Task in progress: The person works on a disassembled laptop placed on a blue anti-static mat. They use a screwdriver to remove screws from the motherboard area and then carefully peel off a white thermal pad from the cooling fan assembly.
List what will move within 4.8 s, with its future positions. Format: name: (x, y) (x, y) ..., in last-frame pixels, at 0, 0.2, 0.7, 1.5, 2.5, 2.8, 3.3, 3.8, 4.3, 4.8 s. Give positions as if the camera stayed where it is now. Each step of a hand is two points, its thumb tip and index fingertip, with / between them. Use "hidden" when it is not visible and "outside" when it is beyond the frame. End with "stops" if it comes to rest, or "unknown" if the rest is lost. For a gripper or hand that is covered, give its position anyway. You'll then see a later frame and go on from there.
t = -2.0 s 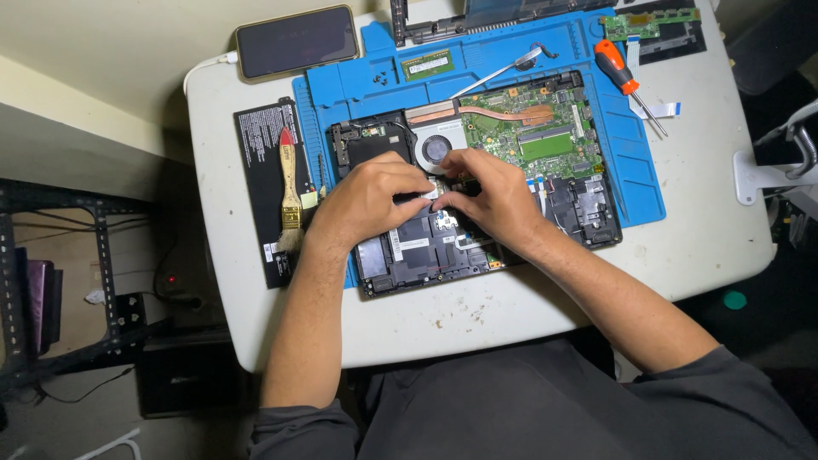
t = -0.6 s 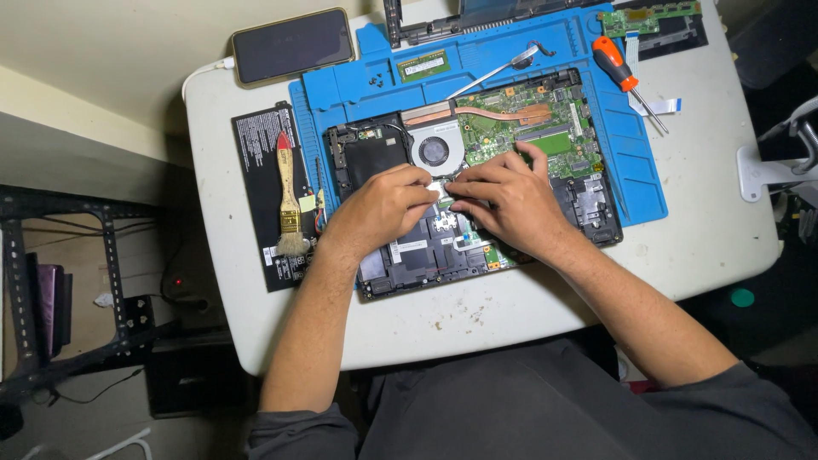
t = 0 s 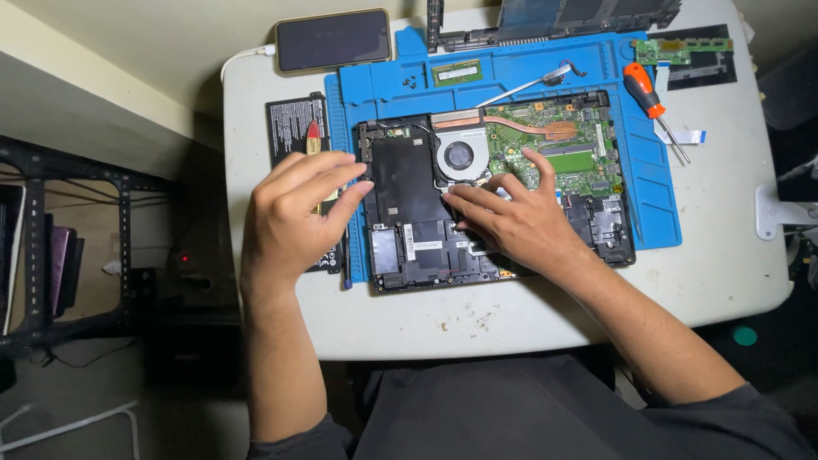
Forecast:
thin black antenna cable: (433, 151) (433, 151) (433, 151) (433, 151) (429, 137) (428, 138) (427, 138) (427, 135) (429, 135) (436, 152)
left hand: (366, 183)/(368, 170) (395, 206)/(399, 200) (423, 197)/(430, 190) (434, 208)/(435, 187) (444, 188)/(442, 188) (443, 186)/(442, 186) (441, 185)/(444, 184) (443, 185)/(445, 184) (442, 183)/(442, 186) (432, 188)/(429, 187)
right hand: (456, 217)/(451, 195) (457, 210)/(453, 200) (462, 202)/(458, 199) (456, 200)/(456, 198) (463, 201)/(455, 194) (465, 202)/(454, 197) (461, 210)/(452, 195) (451, 227)/(451, 193) (446, 239)/(451, 192) (445, 245)/(450, 190)

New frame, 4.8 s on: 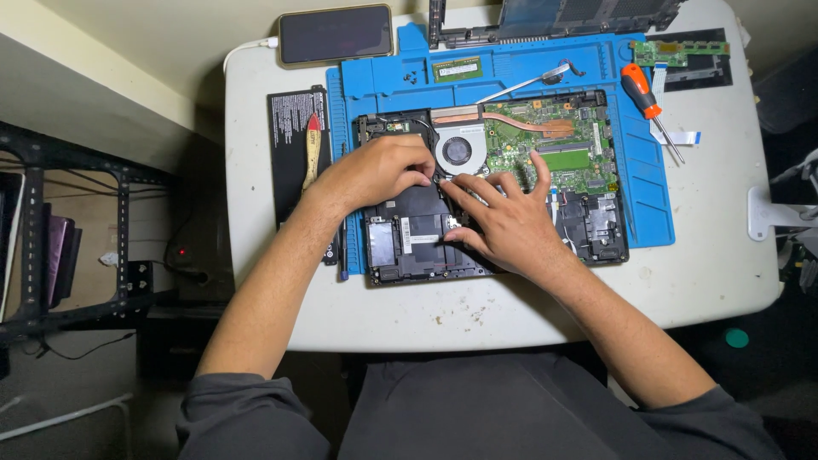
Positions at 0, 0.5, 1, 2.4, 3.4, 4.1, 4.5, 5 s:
left hand: (429, 179)/(425, 179) (432, 185)/(435, 178) (431, 182)/(437, 180) (445, 178)/(443, 176) (439, 179)/(432, 176) stops

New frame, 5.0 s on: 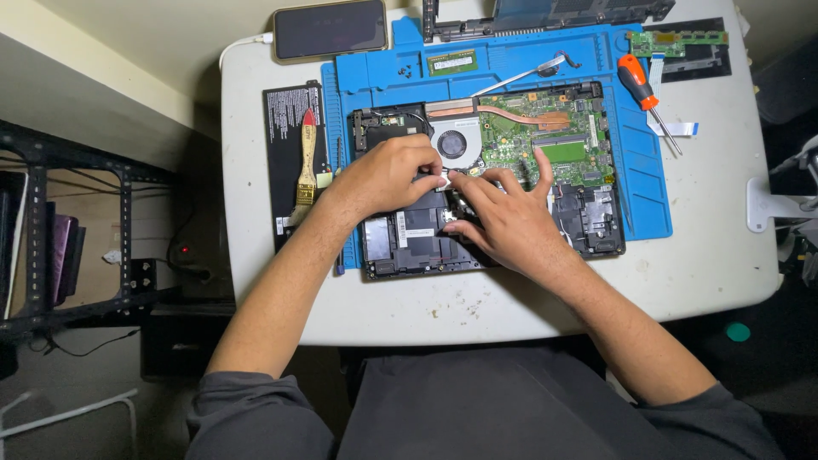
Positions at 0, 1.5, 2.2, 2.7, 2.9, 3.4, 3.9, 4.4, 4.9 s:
left hand: (439, 181)/(434, 177) (449, 173)/(450, 170) (430, 173)/(436, 163) (428, 170)/(421, 168) (431, 172)/(424, 165) (429, 172)/(424, 167) (428, 176)/(431, 166) stops

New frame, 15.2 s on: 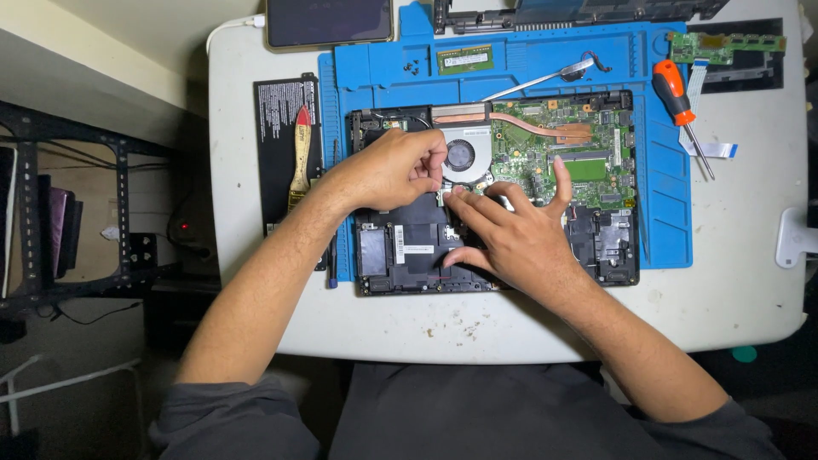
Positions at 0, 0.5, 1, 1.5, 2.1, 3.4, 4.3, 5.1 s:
thin black antenna cable: (426, 124) hidden hidden hidden hidden (434, 148) stops
left hand: (435, 186)/(433, 176) (431, 188)/(435, 171) (429, 188)/(435, 169) (427, 185)/(432, 166) (425, 182)/(434, 168) (421, 181)/(424, 181) (424, 186)/(425, 181) (422, 183)/(423, 163)
right hand: (438, 261)/(451, 196) (437, 264)/(447, 196) (436, 268)/(446, 198) (435, 271)/(444, 200) (434, 270)/(443, 198) (430, 248)/(440, 189) (444, 231)/(458, 186) (438, 238)/(442, 194)

